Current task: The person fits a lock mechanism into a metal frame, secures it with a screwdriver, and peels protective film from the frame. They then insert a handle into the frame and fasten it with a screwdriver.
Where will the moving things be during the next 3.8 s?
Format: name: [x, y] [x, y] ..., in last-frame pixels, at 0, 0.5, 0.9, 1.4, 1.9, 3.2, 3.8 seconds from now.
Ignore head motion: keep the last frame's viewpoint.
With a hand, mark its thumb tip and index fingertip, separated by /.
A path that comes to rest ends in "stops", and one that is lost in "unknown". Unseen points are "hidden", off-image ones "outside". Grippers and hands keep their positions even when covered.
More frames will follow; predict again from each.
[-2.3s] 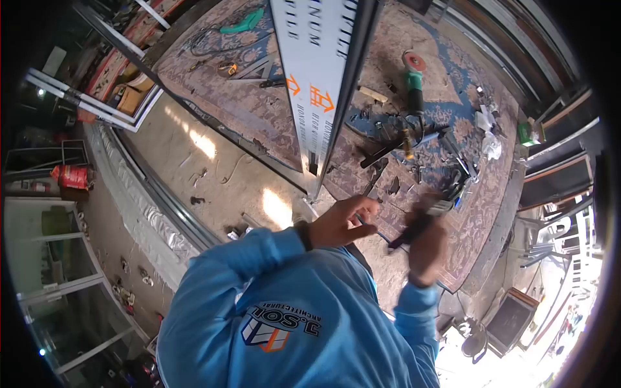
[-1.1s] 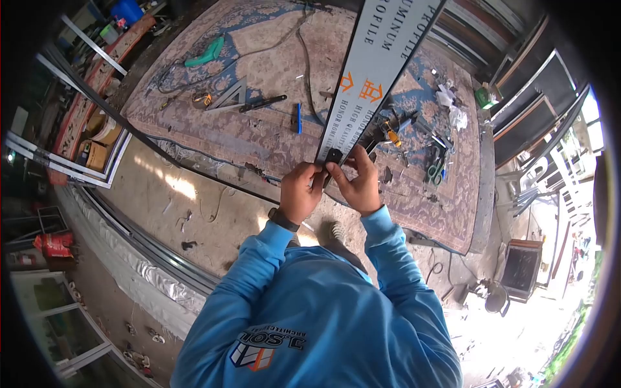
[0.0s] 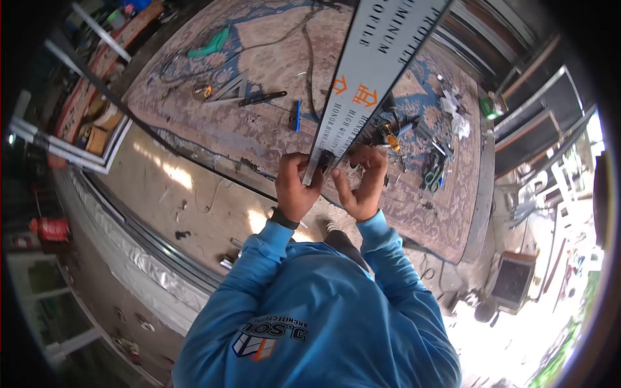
black lock mechanism: [324, 162] [320, 162] [319, 165] [324, 164] [322, 167] [365, 154] [365, 134]
black aluminum frame: [359, 92] [359, 92] [359, 92] [358, 98] [342, 113] [354, 95] [355, 92]
left hand: [318, 170]/[307, 157] [318, 174]/[312, 169] [313, 177]/[311, 174] [318, 180]/[312, 174] [316, 182]/[311, 177] [333, 168]/[329, 161] [332, 162]/[329, 154]
right hand: [335, 171]/[361, 150] [355, 184]/[359, 160] [359, 177]/[358, 155] [333, 175]/[326, 150] [331, 173]/[326, 157] [351, 135]/[350, 147] [350, 139]/[353, 146]

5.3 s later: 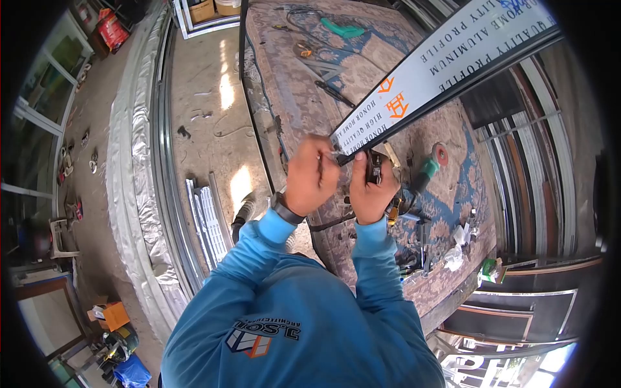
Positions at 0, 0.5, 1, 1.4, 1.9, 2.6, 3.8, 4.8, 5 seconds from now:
strip of white protective film: [337, 150] [336, 153] [338, 146] [339, 141] [330, 137] [337, 129] [324, 146] [313, 157] [315, 150]
left hand: [333, 154]/[329, 150] [340, 160]/[341, 140] [332, 138]/[336, 126] [333, 143]/[336, 131] [332, 152]/[327, 143] [336, 145]/[329, 139] [315, 156]/[309, 160] [294, 180]/[291, 176] [302, 174]/[301, 166]

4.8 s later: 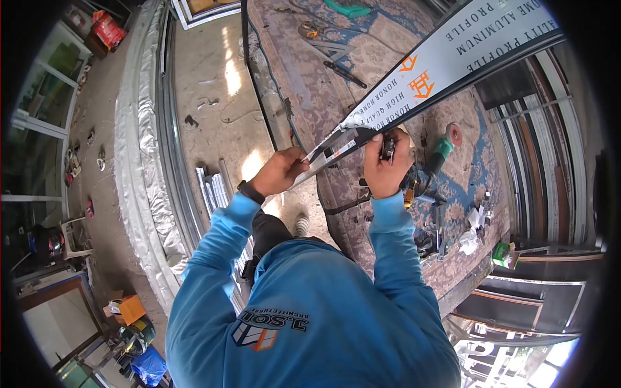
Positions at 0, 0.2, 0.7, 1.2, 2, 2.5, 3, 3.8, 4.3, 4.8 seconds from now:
strip of white protective film: [327, 139] [328, 132] [325, 130] [322, 145] [349, 124] [345, 128] [309, 119] [329, 128] stops
left hand: [307, 163]/[305, 159] [316, 156]/[314, 149] [313, 160]/[313, 156] [320, 165]/[307, 151] [340, 152]/[343, 144] [338, 160]/[340, 147] [276, 162]/[275, 158] [314, 151]/[311, 154] [326, 164]/[318, 160] [316, 160]/[312, 156]

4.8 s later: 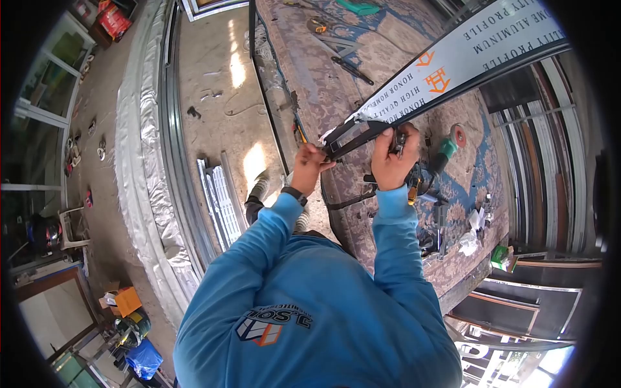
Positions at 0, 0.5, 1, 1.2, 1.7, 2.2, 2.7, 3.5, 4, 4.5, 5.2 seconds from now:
black lock mechanism: [398, 143] [397, 143] [350, 175] [339, 145] [347, 135] [345, 132] [355, 125] [349, 131] [351, 125] [384, 150] [374, 138]
black aluminum frame: [434, 76] [434, 76] [434, 78] [434, 78] [434, 78] [434, 78] [434, 78] [434, 78] [444, 90] [432, 92] [443, 110]
left hand: [322, 154]/[318, 150] [321, 148]/[318, 151] [338, 198]/[339, 177] [336, 162]/[332, 144] [347, 148]/[341, 131] [347, 150]/[338, 133] [347, 148]/[340, 130] [345, 139]/[343, 131] [350, 135]/[341, 125] [353, 118]/[371, 86] [339, 137]/[360, 109]
right hand: [383, 129]/[396, 127] [383, 128]/[396, 127] [344, 167]/[352, 155] [339, 173]/[362, 157] [364, 170]/[383, 158] [375, 134]/[399, 124] [385, 112]/[385, 113] [397, 132]/[421, 122] [353, 137]/[382, 120] [364, 142]/[376, 140] [357, 137]/[374, 133]

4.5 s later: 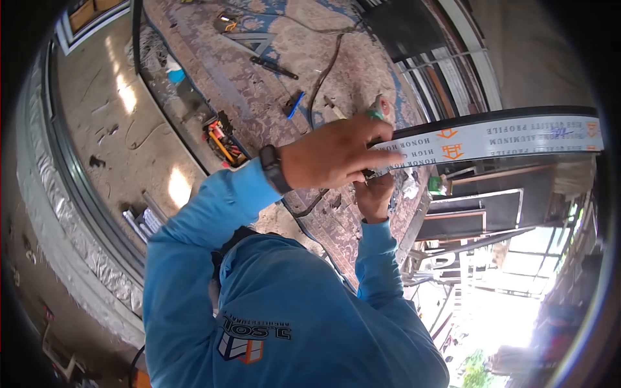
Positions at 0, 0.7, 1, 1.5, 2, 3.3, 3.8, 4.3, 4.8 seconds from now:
black lock mechanism: [372, 175] [362, 167] [360, 165] [360, 165] [356, 164] [338, 172] [333, 176] [334, 178] hidden
black bar handle: hidden hidden hidden hidden hidden [341, 171] [358, 156] [356, 158] hidden
black aluminum frame: [437, 145] [431, 144] [429, 144] [427, 140] [414, 131] [355, 140] [362, 144] [365, 145] [357, 100]
left hand: [365, 171]/[393, 148] [331, 175]/[345, 142] [335, 174]/[341, 153] [336, 173]/[340, 154] [317, 145]/[312, 136] [339, 180]/[341, 170] [334, 183]/[333, 174] [335, 181]/[335, 171] [332, 174]/[334, 172]
right hand: [350, 170]/[359, 164] [348, 171]/[359, 161] [347, 171]/[358, 165] [351, 170]/[360, 160] [354, 172]/[362, 157] [342, 172]/[340, 165] [353, 166]/[356, 159] [350, 169]/[355, 158] [333, 180]/[345, 161]

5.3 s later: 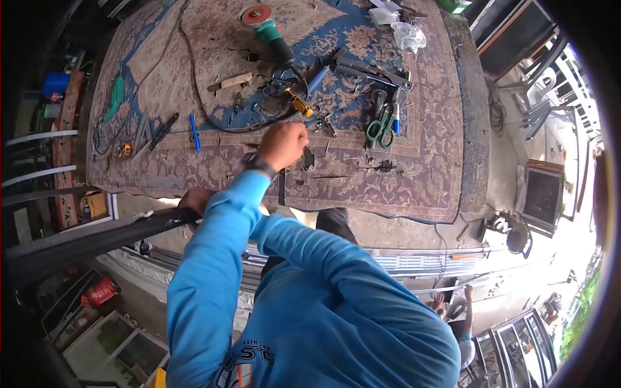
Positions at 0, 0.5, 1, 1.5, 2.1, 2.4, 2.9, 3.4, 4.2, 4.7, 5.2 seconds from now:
black aluminum frame: [131, 233] [118, 241] [120, 181] [127, 150] [126, 253] [126, 270] [115, 276] [114, 275] [111, 262] [111, 264] [120, 261]
left hand: [304, 140]/[302, 140] [294, 131]/[295, 126] [206, 260]/[201, 254] [158, 243]/[155, 242] [165, 243]/[162, 238] [164, 245]/[162, 240] [163, 257]/[162, 248] [165, 253]/[162, 247] [181, 236]/[161, 234] [180, 238]/[161, 233] [172, 245]/[161, 236]
right hand: [194, 222]/[184, 205] [191, 223]/[179, 211] [188, 229]/[172, 206] [185, 229]/[171, 213] [177, 215]/[163, 207] [178, 204]/[159, 201] [181, 205]/[162, 201] [184, 205]/[164, 201] [185, 204]/[167, 200] [190, 206]/[163, 203] [183, 227]/[156, 205]

